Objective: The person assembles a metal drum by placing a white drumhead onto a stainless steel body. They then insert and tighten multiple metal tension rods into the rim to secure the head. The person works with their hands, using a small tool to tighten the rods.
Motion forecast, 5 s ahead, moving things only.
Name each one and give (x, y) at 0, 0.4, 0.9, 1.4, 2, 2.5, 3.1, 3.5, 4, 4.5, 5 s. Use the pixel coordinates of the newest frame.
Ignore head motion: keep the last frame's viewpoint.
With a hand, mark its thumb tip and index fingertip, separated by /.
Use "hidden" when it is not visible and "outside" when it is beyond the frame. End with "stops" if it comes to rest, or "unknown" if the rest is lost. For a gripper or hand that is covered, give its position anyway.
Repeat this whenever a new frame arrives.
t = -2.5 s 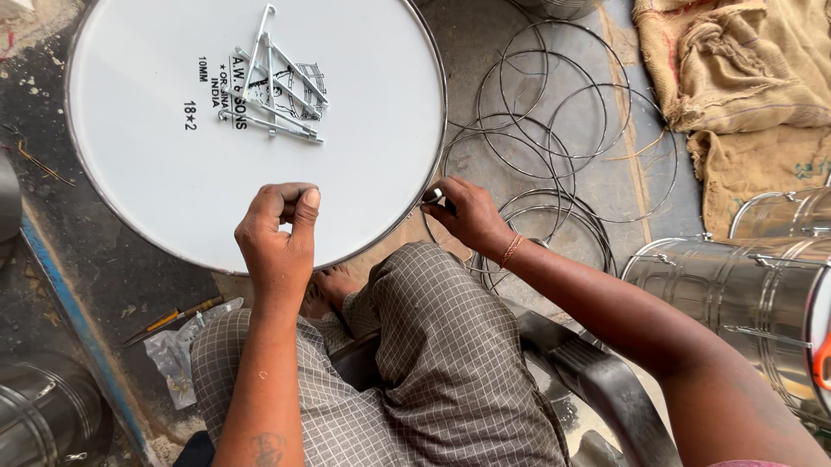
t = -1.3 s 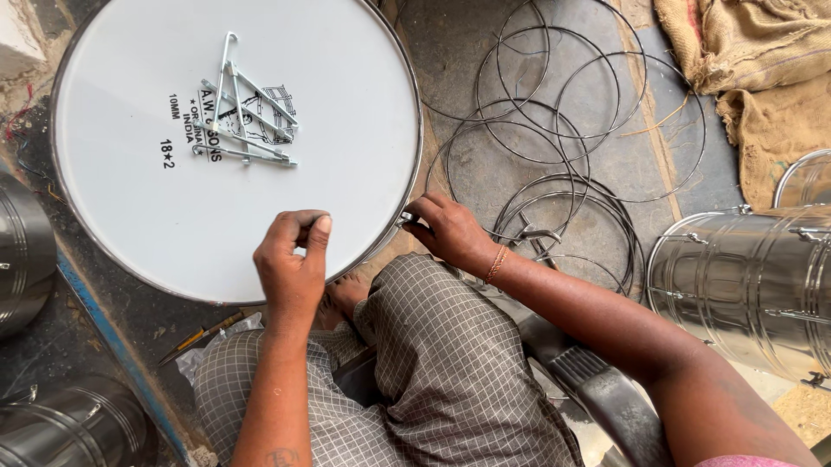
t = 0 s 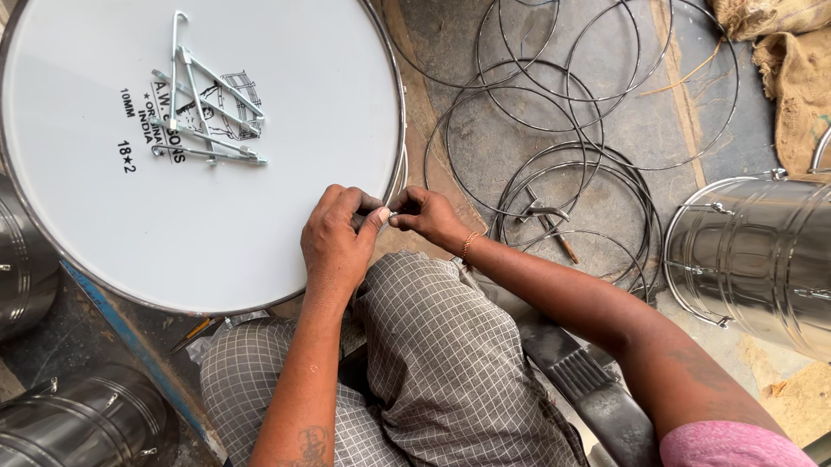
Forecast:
hooked metal tension rod: (391, 214) (391, 217) (392, 215) (389, 217) (388, 217) (388, 218) (367, 226) (358, 224) (351, 229) stops
left hand: (388, 213)/(373, 213) (385, 211)/(370, 213) (385, 212)/(371, 213) (384, 214)/(369, 215) (384, 215)/(370, 214) (384, 216)/(368, 215) (364, 229)/(345, 224) (348, 228)/(330, 228) (333, 235)/(316, 237) (329, 237)/(312, 234) (337, 234)/(318, 238)
right hand: (392, 221)/(396, 210) (391, 221)/(393, 210) (389, 222)/(393, 210) (385, 226)/(392, 212) (384, 224)/(391, 207) (383, 226)/(391, 207) (366, 236)/(374, 215) (360, 236)/(364, 214) (356, 241)/(357, 219) stops

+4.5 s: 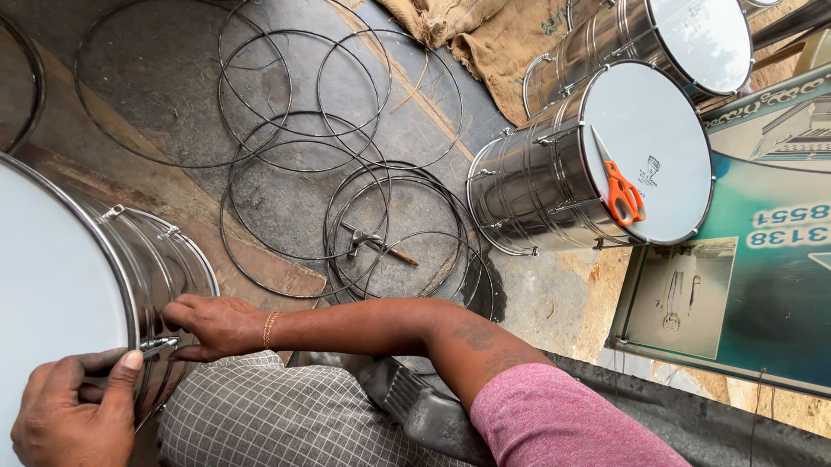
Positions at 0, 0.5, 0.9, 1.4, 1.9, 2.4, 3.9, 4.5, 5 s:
left hand: (133, 362)/(113, 370) (140, 355)/(121, 371) (144, 356)/(124, 373) (147, 358)/(130, 367) (153, 355)/(135, 366) (157, 353)/(138, 360) (182, 325)/(164, 338) (179, 322)/(159, 336) (69, 373)/(43, 379)
right hand: (181, 351)/(174, 327) (182, 350)/(176, 324) (180, 355)/(187, 326) (190, 351)/(187, 325) (192, 345)/(194, 324) (193, 344)/(191, 321) (216, 322)/(220, 302) (220, 315)/(219, 295) (226, 325)/(224, 302)

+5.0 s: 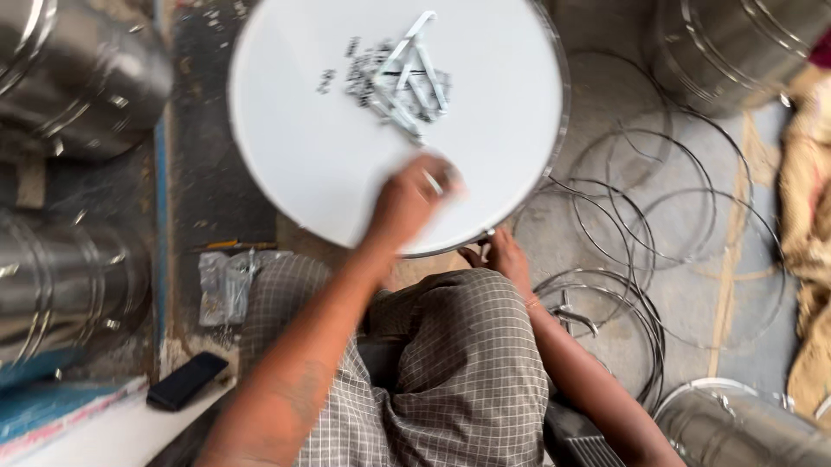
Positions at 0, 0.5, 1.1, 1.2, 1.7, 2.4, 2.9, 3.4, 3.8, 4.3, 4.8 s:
steel drum with white printed drumhead: (399, 101) (407, 111) (411, 110) (408, 110) (370, 106) (411, 77) (407, 83) (368, 93) (350, 95) (406, 69) (384, 86)
hooked metal tension rod: (488, 235) (482, 243) (499, 232) (513, 221) (536, 134) (538, 63) (538, 63) hidden hidden hidden hidden
left hand: (450, 189)/(437, 175) (274, 171)/(278, 165) (293, 198)/(296, 204) (295, 207)/(299, 212) (332, 255)/(331, 256) (262, 126)/(263, 123) (288, 190)/(289, 196) (342, 239)/(341, 250) (339, 253)/(337, 250) (277, 160)/(285, 165) (335, 234)/(337, 241)
right hand: (465, 250)/(481, 238) (470, 258)/(483, 249) (493, 245)/(499, 236) (507, 235)/(509, 226) (523, 162)/(526, 157) (493, 197)/(489, 200) (496, 213)/(490, 221) (516, 143)/(513, 146) (511, 74)/(499, 76) (493, 182)/(492, 186) (518, 150)/(520, 147)

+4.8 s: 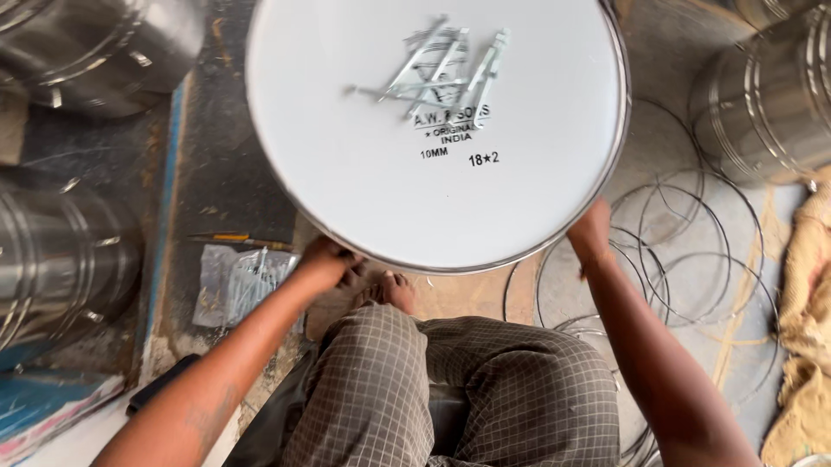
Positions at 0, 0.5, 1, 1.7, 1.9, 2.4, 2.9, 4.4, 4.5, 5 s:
steel drum with white printed drumhead: (438, 101) (437, 94) (442, 81) (447, 81) (444, 81) (464, 89) (463, 87) (459, 70) (454, 75) (443, 79)
left hand: (364, 252)/(363, 258) (448, 268)/(449, 273) (260, 108)/(252, 109) (488, 226)/(474, 206) (500, 244)/(484, 232) (512, 246)/(502, 246) (502, 261)/(502, 251) (499, 235)/(494, 217) (477, 201)/(473, 198) (287, 100)/(272, 102)
right hand: (568, 199)/(568, 195) (604, 94)/(583, 96) (641, 98)/(628, 105) (609, 133)/(623, 115) (612, 134)/(632, 107) outside outside (613, 129)/(631, 114) (608, 131)/(628, 116) (605, 134)/(619, 121)

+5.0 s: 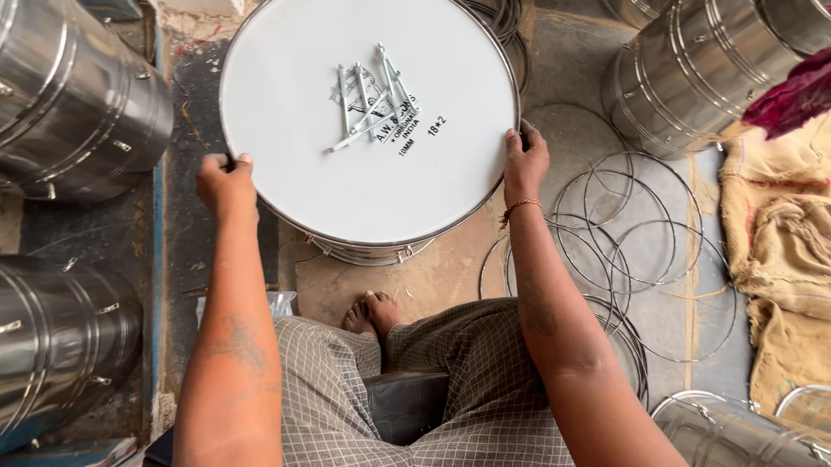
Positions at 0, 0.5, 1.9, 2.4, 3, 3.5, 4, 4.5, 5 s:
hooked metal tension rod: (361, 132) (361, 132) (361, 132) (361, 132) (361, 132) (361, 132) (361, 132) (361, 132) (339, 139)
left hand: (246, 155)/(233, 160) (244, 152)/(236, 153) (310, 170)/(311, 159) (379, 233)/(383, 233) (380, 232)/(382, 231) (377, 226)/(378, 229) (376, 231)/(380, 236) (391, 242)/(380, 221) (402, 238)/(389, 211)
right hand: (512, 131)/(521, 120) (513, 133)/(521, 122) (507, 129)/(515, 118) (425, 204)/(422, 175) (404, 230)/(399, 214) (413, 228)/(420, 194) (448, 200)/(460, 202) (446, 200)/(460, 201) (395, 132)/(384, 122)

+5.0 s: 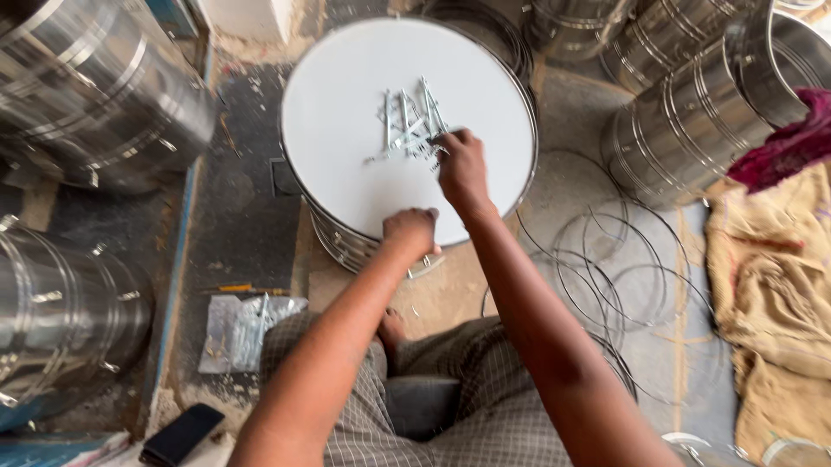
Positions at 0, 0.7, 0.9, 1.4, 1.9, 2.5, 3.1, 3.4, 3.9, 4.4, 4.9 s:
hooked metal tension rod: (400, 152) (421, 208) (412, 200) (405, 198) (404, 197) (405, 197) (409, 198) (406, 196) (463, 209) (530, 208) (517, 206)
left hand: (438, 249)/(428, 224) (433, 211)/(426, 205) (424, 211)/(421, 208) (413, 198)/(409, 201) (419, 201)/(413, 205) (420, 199)/(415, 204) (423, 201)/(417, 207) (416, 198)/(410, 206) (448, 236)/(432, 226) (446, 247)/(428, 233) (450, 246)/(428, 234)
right hand: (444, 152)/(435, 142) (443, 230)/(442, 222) (432, 237)/(432, 222) (433, 238)/(444, 229) (430, 230)/(428, 219) (423, 236)/(431, 222) (420, 244)/(438, 226) (433, 244)/(451, 237) (454, 183)/(459, 175) (527, 206)/(534, 204) (511, 209)/(521, 206)

